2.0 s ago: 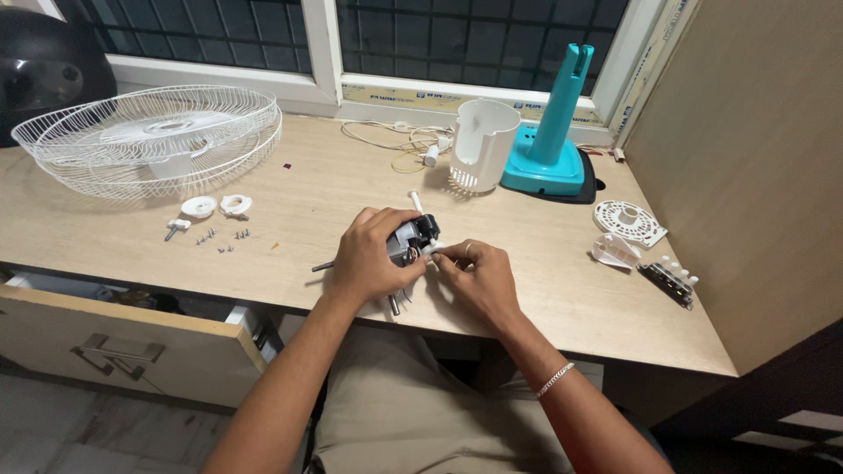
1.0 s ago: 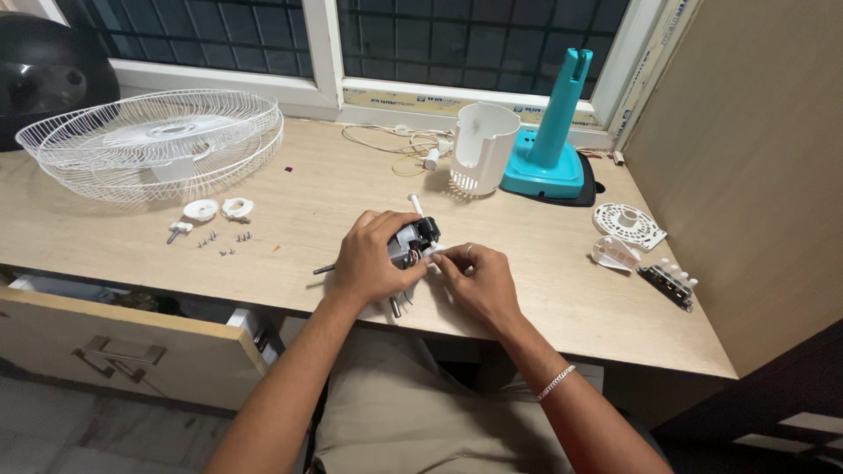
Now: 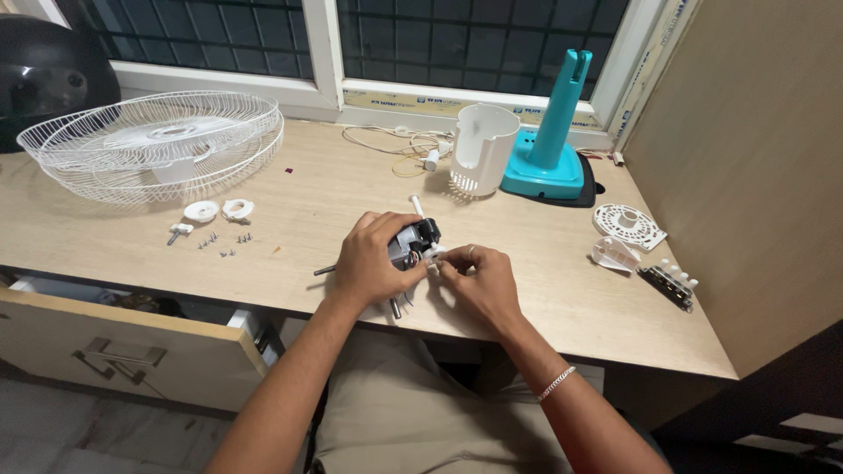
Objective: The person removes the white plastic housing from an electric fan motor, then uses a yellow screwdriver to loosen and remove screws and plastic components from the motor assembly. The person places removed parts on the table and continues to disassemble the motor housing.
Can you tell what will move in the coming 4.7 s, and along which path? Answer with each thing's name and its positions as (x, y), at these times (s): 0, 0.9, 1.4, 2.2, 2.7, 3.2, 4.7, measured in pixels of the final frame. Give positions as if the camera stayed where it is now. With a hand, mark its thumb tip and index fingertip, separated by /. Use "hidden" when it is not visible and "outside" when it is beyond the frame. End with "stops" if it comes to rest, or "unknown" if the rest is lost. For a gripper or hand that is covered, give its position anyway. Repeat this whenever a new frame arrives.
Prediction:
grey and black fan motor: (404, 245) (406, 244) (408, 244) (413, 230) (414, 209) stops
small metal screw: (439, 259) (447, 249) (447, 250) (442, 245) (444, 249) (447, 244) hidden
left hand: (425, 262)/(416, 220) (427, 265)/(419, 220) (433, 281)/(416, 210) (406, 251)/(418, 224) (399, 254)/(417, 210) (451, 249)/(447, 240) (304, 255)/(301, 252)
right hand: (442, 264)/(440, 260) (453, 250)/(454, 247) (452, 250)/(452, 248) (450, 252)/(450, 248) (449, 253)/(448, 247) (451, 254)/(445, 242) (349, 275)/(354, 261)

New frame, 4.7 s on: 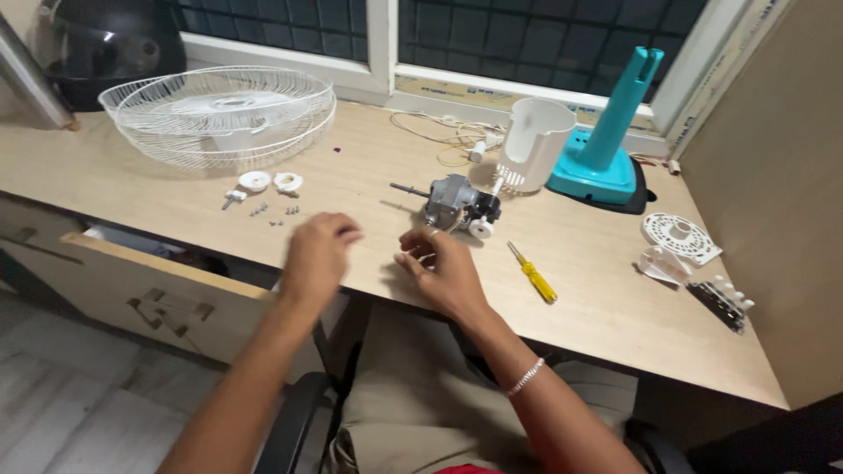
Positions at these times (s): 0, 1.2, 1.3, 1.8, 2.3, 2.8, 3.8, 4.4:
left hand: (357, 232)/(355, 229) (269, 222)/(269, 214) (269, 226)/(270, 220) (262, 217)/(264, 217) (262, 220)/(273, 215) (359, 196)/(369, 188) (456, 238)/(475, 218) (454, 236)/(472, 221)
right hand: (398, 256)/(404, 243) (356, 250)/(360, 246) (354, 252)/(359, 248) (359, 257)/(361, 253) (360, 254)/(362, 251) (430, 243)/(430, 239) (490, 247)/(499, 229) (489, 248)/(497, 232)

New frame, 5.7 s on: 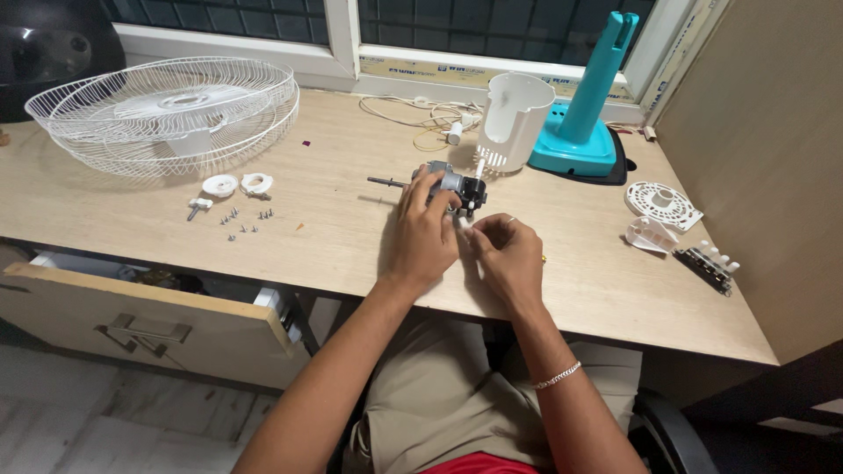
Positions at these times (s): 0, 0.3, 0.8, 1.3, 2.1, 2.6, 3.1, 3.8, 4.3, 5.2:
grey and black fan motor: (447, 187) (446, 189) (445, 186) (445, 186) (445, 186) (445, 186) (449, 192) (445, 194) (439, 194) (430, 192)
yellow screwdriver: (513, 257) (513, 257) (513, 257) (513, 257) (513, 257) (513, 257) (537, 241) (540, 241) (535, 246) (528, 254)
small white plastic crank disc: (464, 225) (461, 235) (467, 229) (593, 230) (620, 206) (615, 211) stops
thin white plastic link arm: (479, 266) (505, 260) (549, 251) (593, 242) (659, 227) (641, 218) hidden hidden hidden hidden
left hand: (445, 220)/(453, 211) (441, 219)/(453, 208) (457, 226)/(467, 218) (586, 246)/(594, 229) (608, 206)/(620, 195) (519, 183)/(521, 174) (469, 211)/(445, 187) (423, 204)/(430, 197) (448, 195)/(424, 197) (423, 219)/(403, 187)
right hand: (471, 231)/(476, 230) (469, 233)/(477, 223) (471, 232)/(475, 222) (608, 226)/(603, 226) (654, 234)/(667, 230) (589, 239)/(592, 231) (519, 262)/(528, 252) (526, 262)/(529, 257) (515, 269)/(525, 260) (513, 270)/(521, 260)

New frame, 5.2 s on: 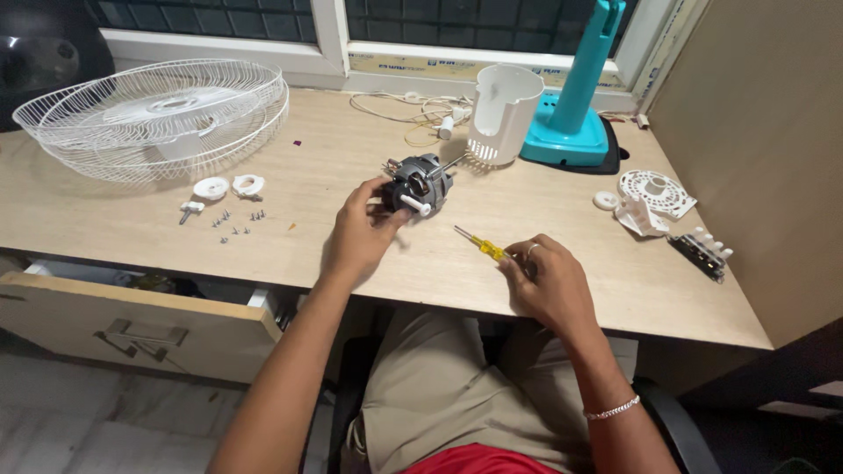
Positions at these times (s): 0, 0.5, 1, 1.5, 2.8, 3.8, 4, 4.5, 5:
grey and black fan motor: (418, 186) (423, 198) (436, 213) (442, 209) (440, 210) (441, 212) (441, 211) (441, 212) (442, 219)
yellow screwdriver: (490, 249) (497, 240) (510, 226) (473, 230) (477, 222) (472, 218) (474, 218) (475, 216) (462, 172)
left hand: (409, 214)/(388, 182) (400, 218)/(394, 188) (414, 229)/(409, 192) (421, 237)/(419, 203) (426, 240)/(424, 207) (425, 242)/(422, 209) (425, 242)/(422, 208) (431, 244)/(425, 210) (438, 250)/(429, 210)
right hand: (501, 263)/(509, 252) (517, 245)/(521, 241) (530, 238)/(525, 225) (482, 232)/(485, 224) (486, 232)/(496, 208) (476, 228)/(498, 194) (477, 228)/(492, 195) (476, 225)/(496, 186) (461, 178)/(478, 136)

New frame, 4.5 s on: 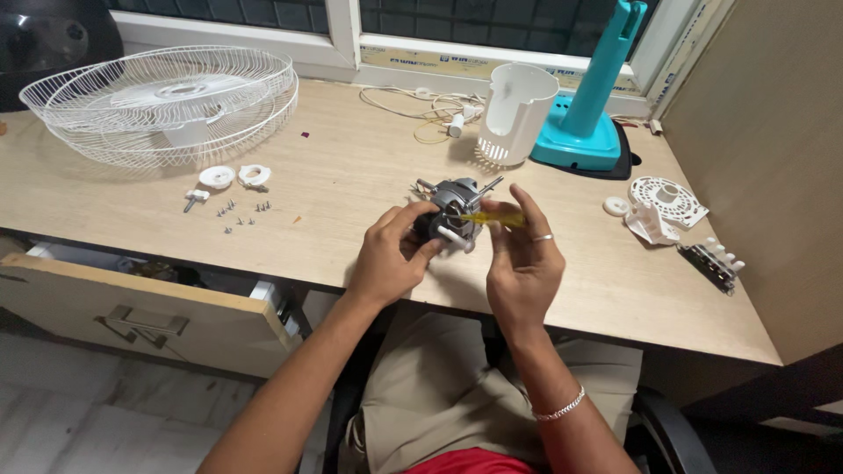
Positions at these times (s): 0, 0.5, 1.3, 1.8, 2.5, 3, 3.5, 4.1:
grey and black fan motor: (452, 211) (452, 218) (442, 223) (446, 225) (467, 219) (469, 216) (466, 213) (460, 212)
yellow screwdriver: (490, 217) (479, 171) (436, 156) (441, 156) (551, 210) (540, 209) (531, 209) (513, 220)
left hand: (441, 244)/(436, 208) (448, 250)/(440, 208) (443, 246)/(434, 203) (455, 254)/(439, 211) (466, 216)/(484, 185) (484, 227)/(490, 200) (481, 221)/(490, 198) (477, 220)/(488, 199)
right hand: (489, 226)/(512, 187) (475, 177)/(495, 134) (436, 166)/(428, 113) (442, 164)/(443, 118) (538, 206)/(566, 195) (522, 199)/(551, 195) (509, 203)/(534, 196) (500, 215)/(514, 209)

